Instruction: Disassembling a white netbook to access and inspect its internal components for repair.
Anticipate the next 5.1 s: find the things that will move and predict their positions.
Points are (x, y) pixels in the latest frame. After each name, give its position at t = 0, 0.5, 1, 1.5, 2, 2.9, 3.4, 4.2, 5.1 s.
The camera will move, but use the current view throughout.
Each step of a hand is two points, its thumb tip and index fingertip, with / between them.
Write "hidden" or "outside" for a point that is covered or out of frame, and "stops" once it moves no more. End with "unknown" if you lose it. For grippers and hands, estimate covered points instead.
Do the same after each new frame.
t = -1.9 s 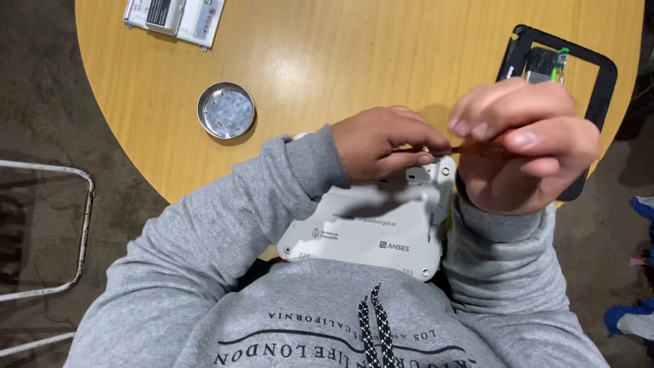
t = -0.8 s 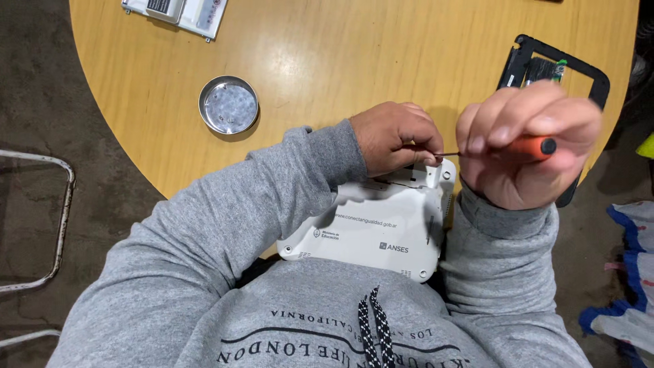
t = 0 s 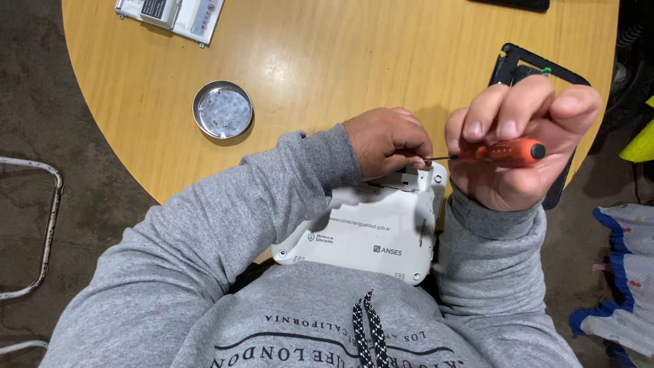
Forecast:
orange-handled screwdriver: (496, 153) (496, 158) (508, 157) (507, 158) (502, 153) (504, 151) (531, 155) (522, 133) (508, 187)
left hand: (430, 163)/(425, 161) (428, 163)/(422, 161) (426, 164)/(421, 161) (423, 164)/(420, 162) (424, 163)/(420, 161) (422, 164)/(419, 162) (403, 149)/(412, 143) (292, 102)/(277, 95) (336, 157)/(347, 138)
right hand: (516, 179)/(560, 112) (514, 179)/(558, 117) (527, 160)/(546, 128) (553, 150)/(540, 130) (581, 165)/(537, 115) (563, 168)/(488, 134) (585, 182)/(567, 130) (584, 149)/(572, 93) (521, 218)/(538, 168)

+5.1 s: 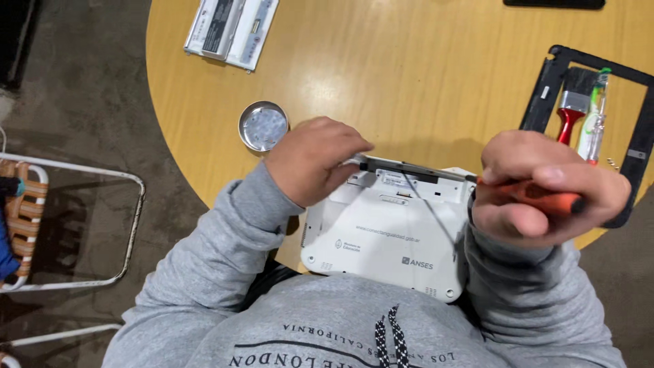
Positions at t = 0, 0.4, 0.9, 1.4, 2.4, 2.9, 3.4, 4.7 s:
orange-handled screwdriver: (516, 193) (498, 193) (495, 191) (482, 169) (436, 139) (445, 149) (447, 150) (450, 152)
white netbook: (388, 227) (385, 227) (383, 228) (378, 233) (369, 227) stops
left hand: (358, 167)/(369, 148) (354, 150)/(370, 151) (349, 153)/(368, 154) (425, 177)/(420, 174) (420, 164)/(422, 163) (420, 166)/(420, 167) (420, 166)/(418, 167) (416, 164)/(415, 169)
right hand: (528, 225)/(551, 173) (482, 216)/(506, 175) (481, 212)/(504, 172) (501, 186)/(452, 162) (461, 175)/(473, 122) (464, 182)/(500, 111) (466, 175)/(501, 109) (472, 181)/(502, 114)

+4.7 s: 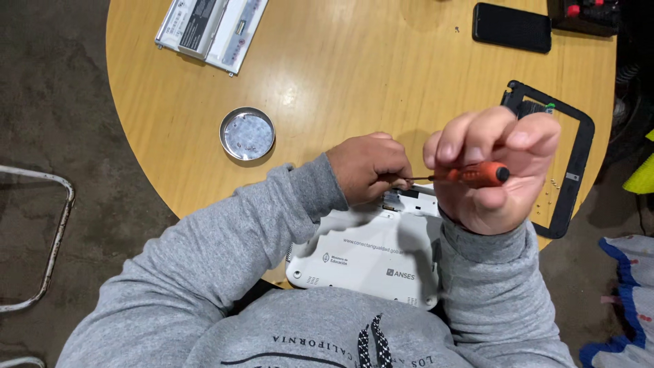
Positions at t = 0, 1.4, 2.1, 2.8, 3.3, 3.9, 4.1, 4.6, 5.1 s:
orange-handled screwdriver: (468, 175) (480, 162) (531, 173) (478, 172) (452, 194) (448, 194) (448, 197) (444, 199) (437, 193)
left hand: (407, 179)/(405, 184) (408, 186)/(404, 180) (380, 179)/(373, 177) (259, 129)/(260, 120) (329, 140)/(338, 136) (198, 117)/(197, 89) (214, 121)/(217, 98) (329, 157)/(345, 140) (364, 146)/(372, 139)
right hand: (491, 203)/(517, 144) (463, 182)/(456, 142) (546, 187)/(540, 143) (502, 191)/(482, 145) (443, 212)/(431, 171) (438, 210)/(428, 171) (437, 211)/(430, 174) (427, 215)/(420, 176) (422, 211)/(416, 172)

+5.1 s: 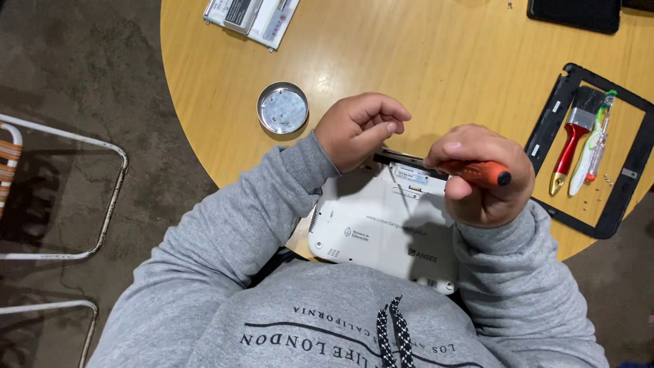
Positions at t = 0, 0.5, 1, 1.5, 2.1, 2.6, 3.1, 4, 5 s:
orange-handled screwdriver: (468, 171) (468, 173) (455, 153) (428, 136) (449, 137) (454, 144) (459, 148) (459, 135) (453, 133)
left hand: (396, 124)/(405, 118) (385, 122)/(405, 116) (405, 160)/(412, 156) (409, 154)/(404, 152) (408, 153)/(402, 152) (407, 154)/(397, 150) (406, 155)/(393, 149) (401, 151)/(391, 146) (401, 152)/(391, 146)
right hand: (451, 187)/(448, 149) (450, 189)/(452, 150) (438, 168)/(427, 138) (440, 146)/(467, 125) (484, 159)/(468, 113) (537, 156)/(448, 124) (552, 154)/(449, 135) (495, 109)/(427, 150) (492, 121)/(428, 134)

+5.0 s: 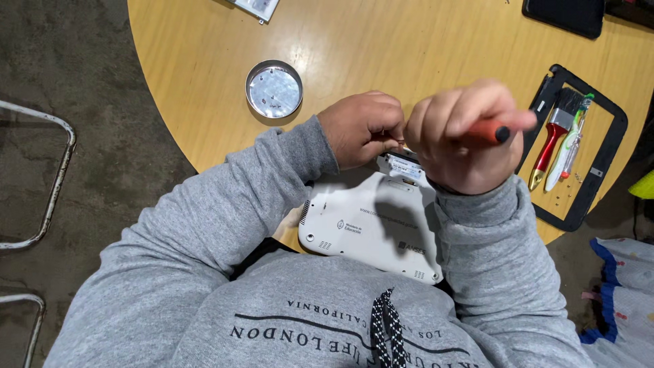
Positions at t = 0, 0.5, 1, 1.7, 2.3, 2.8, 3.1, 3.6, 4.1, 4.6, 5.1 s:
orange-handled screwdriver: (480, 133) (480, 126) (466, 121) (462, 124) (460, 120) (464, 126) (450, 112) (488, 127) (568, 145) (575, 141) (558, 126)
white netbook: (373, 213) (373, 213) (373, 213) (372, 213) (372, 214) (372, 213) (372, 212) (375, 211) (382, 212) (390, 211) (390, 211)
left hand: (400, 145)/(391, 139) (405, 143)/(396, 138) (405, 143)/(400, 145) (402, 140)/(397, 144) (401, 141)/(397, 144) (399, 142)/(395, 144) (397, 141)/(386, 134) (395, 146)/(413, 126) (398, 168)/(394, 148) (399, 130)/(385, 131) (279, 79)/(278, 66)
right hand: (526, 124)/(452, 131) (517, 123)/(444, 141) (492, 132)/(444, 114) (487, 130)/(469, 91) (473, 156)/(480, 86) (502, 129)/(471, 99) (460, 118)/(471, 96) (456, 135)/(481, 107) (536, 143)/(577, 121) (555, 140)/(595, 119) (538, 122)/(569, 104)

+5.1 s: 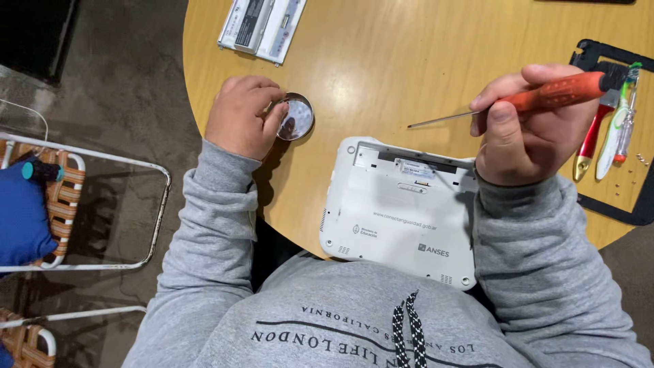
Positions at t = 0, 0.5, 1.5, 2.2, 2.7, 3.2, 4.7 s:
orange-handled screwdriver: (526, 101) (539, 132) (445, 195) (451, 180) (449, 199) (514, 171) (541, 207)
left hand: (284, 106)/(282, 96) (349, 140)/(374, 132) (385, 170)/(382, 149) (362, 172)/(377, 149) (378, 175)/(378, 152) (374, 183)/(371, 154) (456, 190)/(449, 166)
right hand: (502, 101)/(535, 78) (518, 144)/(510, 124) (403, 187)/(403, 186) (405, 179)/(408, 178) (395, 195)/(400, 193) (453, 172)/(464, 155) (489, 196)/(487, 188)

